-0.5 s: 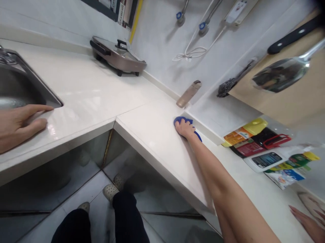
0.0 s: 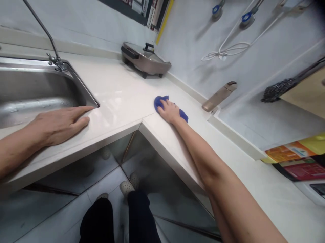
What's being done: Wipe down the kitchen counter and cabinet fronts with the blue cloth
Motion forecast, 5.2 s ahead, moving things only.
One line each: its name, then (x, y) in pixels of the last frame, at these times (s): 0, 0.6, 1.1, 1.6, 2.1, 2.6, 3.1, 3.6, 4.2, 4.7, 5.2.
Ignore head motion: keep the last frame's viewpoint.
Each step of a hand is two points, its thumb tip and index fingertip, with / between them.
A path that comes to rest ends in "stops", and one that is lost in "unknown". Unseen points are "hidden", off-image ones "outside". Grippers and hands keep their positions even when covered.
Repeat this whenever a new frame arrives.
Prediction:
blue cloth: (169, 108) (171, 140) (233, 199) (169, 136) (155, 109) (186, 108) (199, 109) (196, 113) (202, 149) (228, 198) (167, 135)
left hand: (86, 116)/(89, 107) (89, 127)/(86, 113) (92, 145)/(88, 117) (95, 150)/(90, 122) (91, 147)/(88, 120) (82, 146)/(85, 119) unknown
right hand: (159, 107)/(161, 101) (163, 146)/(154, 133) (222, 212)/(212, 190) (158, 142)/(152, 129) (144, 108)/(144, 102) (177, 104)/(179, 101) (190, 106)/(194, 104) (186, 110)/(189, 106) (191, 152)/(186, 138) (218, 204)/(208, 184) (158, 140)/(152, 127)

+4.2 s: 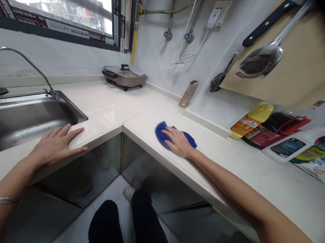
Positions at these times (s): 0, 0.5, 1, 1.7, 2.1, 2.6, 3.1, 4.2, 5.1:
blue cloth: (174, 137) (190, 166) (144, 132) (177, 153) (219, 174) (230, 150) (169, 125) (204, 150) (158, 113)
right hand: (165, 141)/(161, 132) (185, 173)/(175, 159) (136, 136)/(133, 128) (174, 157)/(167, 152) (217, 178)/(211, 171) (218, 144)/(224, 143) (159, 124)/(160, 118) (197, 152)/(193, 145) (147, 110)/(151, 109)

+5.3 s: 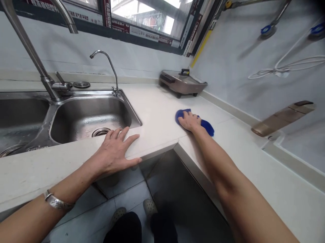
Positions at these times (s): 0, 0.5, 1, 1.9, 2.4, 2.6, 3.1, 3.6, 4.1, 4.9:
blue cloth: (192, 122) (159, 124) (161, 135) (147, 141) outside outside outside (134, 135) (174, 125) (188, 129)
left hand: (141, 160)/(137, 137) (141, 160)/(137, 135) (134, 148)/(135, 130) (163, 151)/(162, 138) (23, 174)/(36, 157) outside (5, 176)/(4, 155) (151, 142)/(152, 132) (191, 133)/(189, 124) (147, 143)/(144, 129)
right hand: (179, 118)/(183, 115) (147, 126)/(145, 117) (188, 136)/(180, 131) (207, 159)/(202, 152) (206, 159)/(201, 152) (206, 160)/(201, 153) (204, 157)/(198, 150) (206, 157)/(198, 149) (206, 158)/(199, 149) (213, 158)/(205, 157)

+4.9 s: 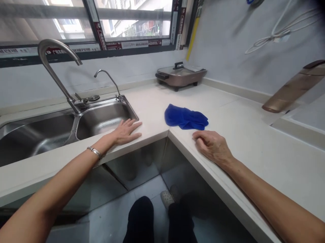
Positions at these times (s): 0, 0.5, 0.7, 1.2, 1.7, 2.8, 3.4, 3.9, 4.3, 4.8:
blue cloth: (185, 118) (185, 118) (185, 117) (216, 137) (265, 199) (193, 118) (203, 152) (194, 143) (212, 158) (249, 196)
right hand: (200, 139)/(193, 140) (184, 125)/(184, 113) (173, 118)/(174, 112) (205, 144)/(202, 134) (250, 216)/(237, 190) (178, 120)/(181, 115) (192, 165)/(183, 155) (176, 148)/(164, 137) (192, 167)/(180, 159) (216, 206)/(206, 188)

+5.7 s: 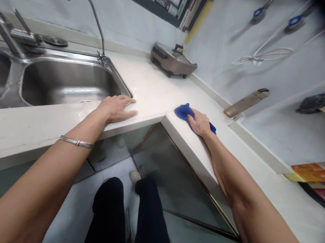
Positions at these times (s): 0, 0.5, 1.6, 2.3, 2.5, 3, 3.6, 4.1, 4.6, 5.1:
blue cloth: (193, 117) (255, 163) (217, 119) (219, 111) (213, 107) (176, 95) (182, 118) (170, 111) (150, 88) (186, 96)
left hand: (137, 112)/(135, 102) (136, 111)/(133, 100) (131, 116)/(132, 99) (148, 121)/(155, 104) (150, 121)/(155, 104) (153, 121)/(151, 103) (153, 120)/(144, 98) (155, 119)/(137, 98) stops
right hand: (188, 115)/(187, 111) (247, 157)/(250, 153) (210, 115)/(212, 112) (211, 106)/(217, 108) (205, 102)/(210, 103) (167, 94)/(169, 88) (177, 119)/(173, 110) (164, 112)/(160, 104) (141, 87)/(140, 81) (177, 92)/(180, 90)

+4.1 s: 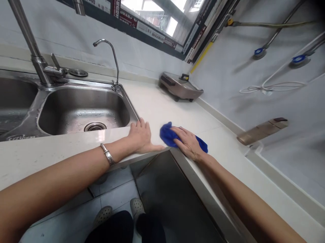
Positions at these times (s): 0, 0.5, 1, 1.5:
blue cloth: (181, 138) (160, 112) (196, 121) (216, 151)
left hand: (166, 148)/(147, 123) (164, 148)/(146, 123) (163, 148)/(147, 124) (160, 142)/(147, 122)
right hand: (175, 139)/(170, 130) (151, 111)/(150, 105) (186, 116)/(189, 114) (205, 147)/(205, 139)

